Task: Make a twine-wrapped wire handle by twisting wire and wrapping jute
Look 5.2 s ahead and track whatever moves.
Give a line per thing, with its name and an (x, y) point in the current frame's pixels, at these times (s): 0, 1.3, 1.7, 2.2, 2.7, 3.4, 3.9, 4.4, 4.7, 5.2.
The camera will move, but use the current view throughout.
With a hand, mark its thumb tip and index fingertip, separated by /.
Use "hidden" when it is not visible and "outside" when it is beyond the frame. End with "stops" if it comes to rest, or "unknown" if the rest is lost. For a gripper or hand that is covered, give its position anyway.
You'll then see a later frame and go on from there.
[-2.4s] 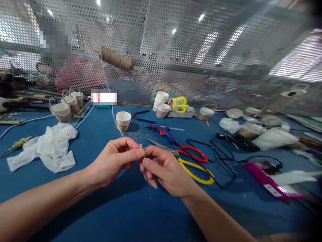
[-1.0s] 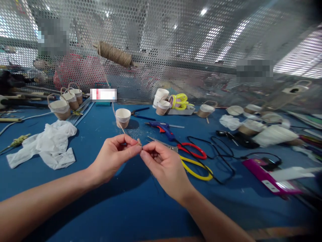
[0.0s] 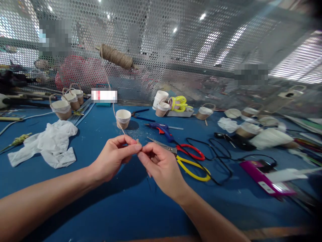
thin twisted metal wire: (147, 175) (147, 170) (147, 171) (149, 173) (150, 173) (148, 172) (148, 172) (146, 173) (147, 173) (149, 168)

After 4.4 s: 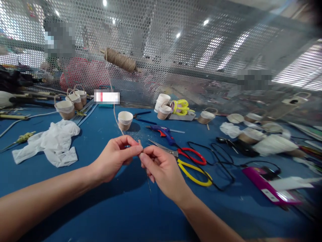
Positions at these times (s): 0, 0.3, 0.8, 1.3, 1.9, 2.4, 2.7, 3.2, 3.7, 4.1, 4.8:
thin twisted metal wire: (147, 175) (148, 175) (150, 171) (151, 173) (143, 170) (141, 167) (140, 169) (144, 172) (141, 170) (142, 172) (145, 171)
jute twine strand: (115, 118) (117, 117) (113, 114) (111, 108) (113, 112) (111, 113) (114, 114) stops
left hand: (144, 146)/(135, 149) (143, 146)/(136, 149) (144, 144)/(134, 147) (136, 139)/(130, 142) (137, 145)/(130, 147) (137, 147)/(130, 149) stops
right hand: (140, 154)/(141, 160) (139, 153)/(140, 159) (140, 152)/(143, 158) (134, 145)/(138, 150) (135, 151)/(137, 157) (133, 152)/(138, 157) (133, 152)/(136, 156) (135, 150)/(139, 154) (135, 150)/(138, 153) (135, 153)/(136, 157) (135, 151)/(138, 155)

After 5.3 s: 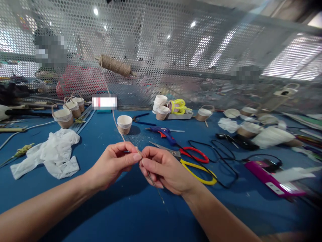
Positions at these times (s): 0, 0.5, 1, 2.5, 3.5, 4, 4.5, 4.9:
thin twisted metal wire: (152, 179) (147, 175) (145, 179) (139, 187) (130, 202) (126, 203) (125, 193) (126, 190)
jute twine strand: (115, 120) (113, 121) (113, 120) (111, 122) (111, 125) stops
left hand: (141, 154)/(136, 156) (140, 150)/(134, 153) (138, 149)/(132, 151) (141, 155)/(134, 158) (143, 166)/(136, 167) (143, 167)/(136, 169) (143, 162)/(134, 164) (143, 163)/(135, 165)
right hand: (140, 160)/(144, 163) (139, 156)/(140, 161) (154, 136)/(155, 151) (149, 151)/(152, 155) (145, 151)/(138, 158) (139, 157)/(140, 162) (140, 154)/(138, 156) (137, 153)/(138, 157)

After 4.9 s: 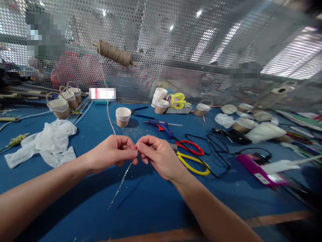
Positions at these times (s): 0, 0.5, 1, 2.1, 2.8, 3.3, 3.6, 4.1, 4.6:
thin twisted metal wire: (124, 178) (125, 176) (121, 169) (120, 170) (123, 171) (128, 177) (127, 173) (134, 161) (147, 170)
left hand: (141, 153)/(133, 155) (142, 151)/(134, 154) (139, 144)/(132, 148) (139, 148)/(134, 152) (142, 152)/(137, 155) (145, 151)/(138, 156) (144, 152)/(137, 157) (141, 138)/(133, 142) (140, 141)/(134, 143)
right hand: (136, 144)/(137, 147) (137, 142)/(138, 148) (135, 136)/(136, 141) (139, 139)/(138, 146) (142, 139)/(143, 147) (143, 139)/(143, 148) (140, 142)/(144, 150) (137, 144)/(135, 149) (139, 149)/(140, 152)

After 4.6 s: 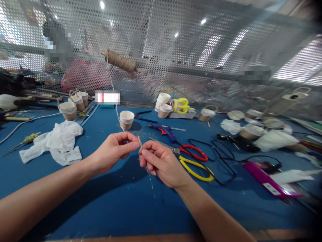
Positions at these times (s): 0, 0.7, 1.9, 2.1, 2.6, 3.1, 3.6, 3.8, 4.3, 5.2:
thin twisted metal wire: (148, 171) (147, 169) (154, 177) (156, 177) (150, 173) (150, 173) (151, 175) (157, 182) (150, 177) (142, 168)
left hand: (142, 143)/(137, 145) (143, 147)/(137, 149) (145, 150)/(139, 151) (145, 148)/(139, 150) (144, 145)/(137, 148) (144, 145)/(137, 148) (144, 145)/(138, 149) (145, 147)/(140, 151) (144, 145)/(138, 149) (136, 144)/(130, 147)
right hand: (142, 150)/(142, 153) (140, 153)/(143, 156) (145, 153)/(145, 159) (144, 153)/(147, 159) (141, 152)/(142, 157) (140, 152)/(143, 156) (141, 152)/(141, 160) (143, 153)/(144, 161) (142, 153)/(142, 160) (133, 152)/(137, 156)

